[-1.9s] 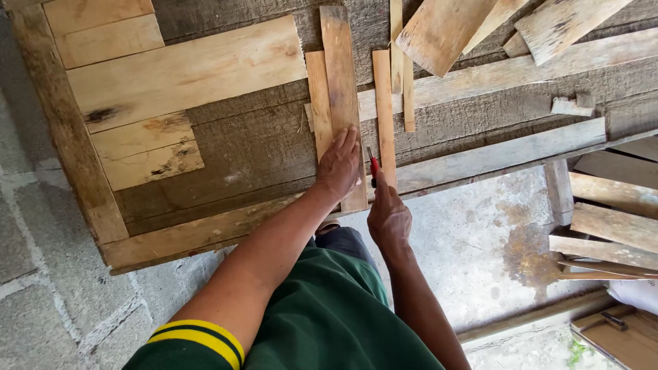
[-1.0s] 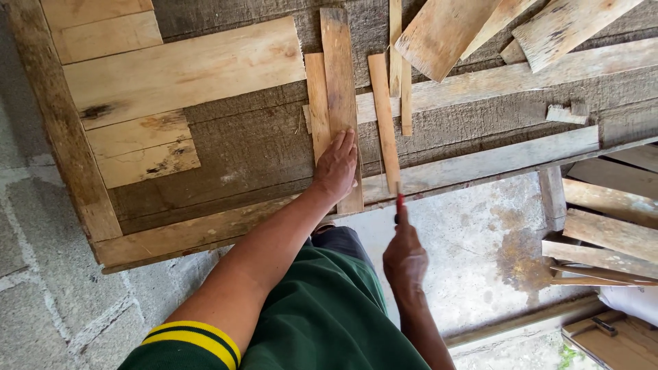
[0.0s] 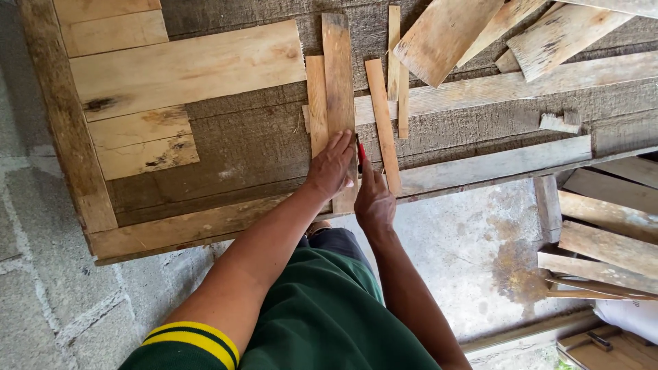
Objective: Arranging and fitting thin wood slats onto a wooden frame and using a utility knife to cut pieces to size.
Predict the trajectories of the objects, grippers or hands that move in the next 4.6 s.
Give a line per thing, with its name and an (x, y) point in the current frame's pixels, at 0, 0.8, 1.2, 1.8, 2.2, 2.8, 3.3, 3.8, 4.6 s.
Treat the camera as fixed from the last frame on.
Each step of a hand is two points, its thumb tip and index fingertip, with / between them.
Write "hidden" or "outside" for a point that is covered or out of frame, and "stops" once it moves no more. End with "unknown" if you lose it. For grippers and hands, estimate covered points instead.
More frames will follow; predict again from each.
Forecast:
red utility knife: (361, 154) (384, 130) (400, 122) (411, 109) (405, 101) (374, 104) stops
long dark brown wood slat: (340, 111) (342, 110) (342, 110) (342, 110) (378, 85) (400, 83) stops
wide orange-tan wood slat: (319, 122) (322, 120) (324, 123) (324, 119) (325, 106) (286, 91) (280, 86) (211, 138) (182, 153)
left hand: (349, 184)/(351, 141) (328, 171)/(306, 154) (328, 173)/(311, 162) (322, 165)/(320, 164) (319, 160)/(317, 159) (305, 148)/(304, 144) (274, 223)/(267, 200) (102, 144)/(93, 130) (105, 166)/(104, 153)
right hand: (368, 185)/(371, 158) (363, 162)/(374, 155) (380, 151)/(384, 144) (356, 145)/(377, 126) (369, 141)/(398, 115) (340, 142)/(334, 143) (337, 123)/(329, 117) (272, 135)/(266, 136) (211, 147)/(222, 125)

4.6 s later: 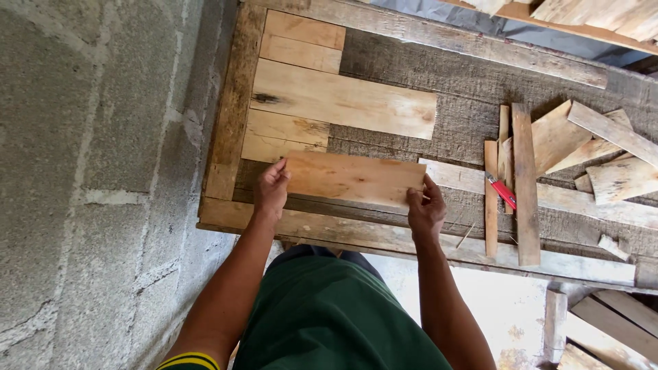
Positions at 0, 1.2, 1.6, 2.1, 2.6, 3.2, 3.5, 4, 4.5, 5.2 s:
wide orange-tan wood slat: (355, 180) (321, 90) stops
left hand: (290, 171)/(287, 158) (258, 90)/(248, 81) (258, 91)/(241, 79) (259, 90)/(243, 81) (260, 91)/(244, 83) (261, 91)/(243, 82) (260, 92)/(242, 81) (259, 91)/(241, 81) (259, 92)/(242, 81) (280, 79)/(277, 65)
right hand: (412, 190)/(424, 175) (370, 102)/(382, 97) (371, 106)/(383, 97) (376, 107)/(385, 100) (378, 104)/(385, 101) (378, 104)/(384, 99) (376, 107)/(384, 101) (376, 107)/(382, 101) (374, 108)/(381, 102) (366, 111)/(376, 99)

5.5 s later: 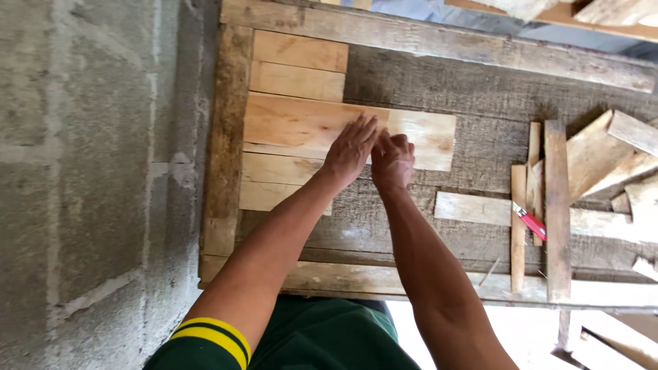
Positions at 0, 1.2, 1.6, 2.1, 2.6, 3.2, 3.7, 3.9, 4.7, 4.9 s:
red utility knife: (532, 222) (538, 216) (404, 166) (396, 146) (395, 144) (428, 173) (525, 233) (527, 235) (403, 186) (381, 170)
wide orange-tan wood slat: (315, 126) (318, 125) (318, 126) (318, 122) (317, 122) (316, 124) (317, 121) (318, 123) (289, 221) (297, 219)
narrow orange wood strip: (518, 229) (518, 229) (518, 229) (518, 229) (518, 229) (518, 229) (518, 221) (517, 221) (400, 157) (381, 149)
left hand: (363, 145)/(374, 127) (374, 135)/(375, 132) (377, 136)/(376, 132) (377, 137)/(377, 130) (372, 138)/(375, 129) (369, 135)/(373, 133) (357, 130)/(381, 108) (355, 140)/(385, 111) (335, 266)/(339, 254) (334, 251)/(342, 242)
right hand: (375, 144)/(381, 131) (522, 220)/(535, 212) (402, 188)/(408, 158) (392, 163)/(401, 143) (391, 160)/(397, 140) (418, 184)/(429, 162) (498, 247)/(523, 245) (503, 250)/(522, 249) (393, 190)/(406, 188) (370, 178)/(387, 176)

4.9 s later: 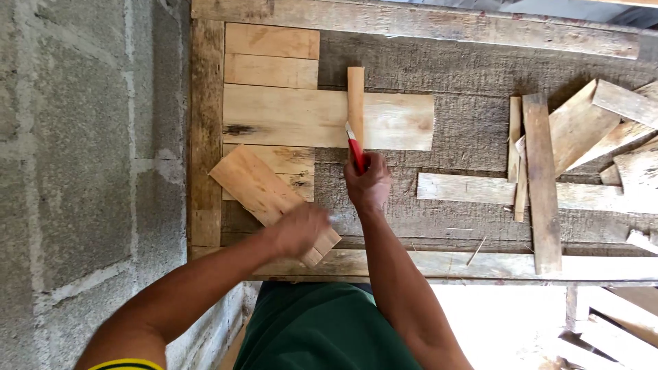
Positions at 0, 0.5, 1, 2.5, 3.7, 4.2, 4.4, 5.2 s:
red utility knife: (356, 152) (363, 171) (352, 176) (351, 176) (352, 176) (354, 175) (376, 167) (366, 104)
wide orange-tan wood slat: (273, 205) (247, 185) stops
left hand: (312, 235)/(321, 227) (347, 144)/(354, 112) (343, 143)/(357, 109) (341, 141)/(358, 107) (342, 139)/(359, 109) (341, 137)/(357, 108) (356, 147)/(355, 107) (349, 153)/(348, 111)
right hand: (347, 161)/(363, 158) (350, 179)/(364, 185) (344, 185)/(360, 173) (348, 185)/(363, 171) (349, 183)/(364, 171) (345, 184)/(363, 171) (366, 167)/(380, 159) (362, 127)/(371, 100)

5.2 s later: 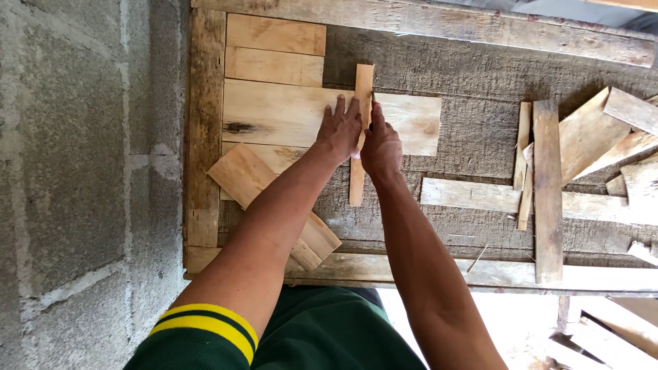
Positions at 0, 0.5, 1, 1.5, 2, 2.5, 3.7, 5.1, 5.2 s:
red utility knife: (373, 107) (373, 118) (370, 148) (373, 166) (373, 109) (372, 112) (381, 148) (369, 159) (369, 169)
left hand: (355, 157)/(355, 113) (356, 157)/(356, 113) (356, 155)/(360, 110) (354, 151)/(356, 112) (356, 160)/(350, 130) (354, 160)/(351, 133) (353, 155)/(353, 127) stops
right hand: (368, 130)/(378, 103) (371, 142)/(376, 116) (365, 174)/(374, 148) (372, 191)/(378, 163) (370, 133)/(378, 105) (370, 136)/(376, 111) (378, 169)/(383, 138) (368, 181)/(370, 157) (369, 193)/(371, 168)

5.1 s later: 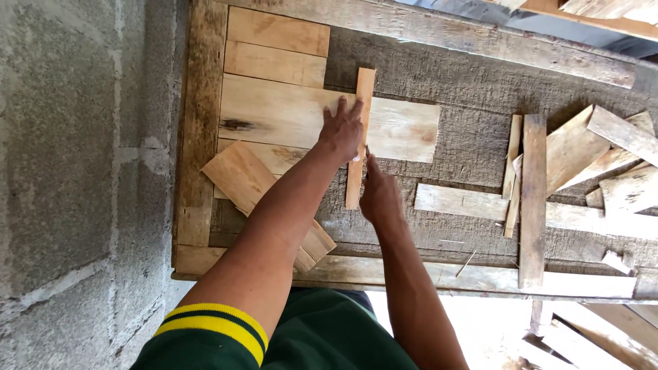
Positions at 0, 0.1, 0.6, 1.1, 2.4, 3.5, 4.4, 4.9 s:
red utility knife: (368, 157) (367, 168) (379, 125) (375, 109) (366, 177) (490, 166) (371, 114) (365, 172)
pale square wood piece: hidden hidden hidden hidden (402, 135) (440, 136) stops
right hand: (366, 180)/(369, 156) (367, 192)/(369, 167) (377, 147)/(387, 117) (370, 134)/(381, 105) (362, 202)/(369, 177) (471, 167)/(481, 168) (371, 134)/(377, 110) (365, 195)/(370, 170)

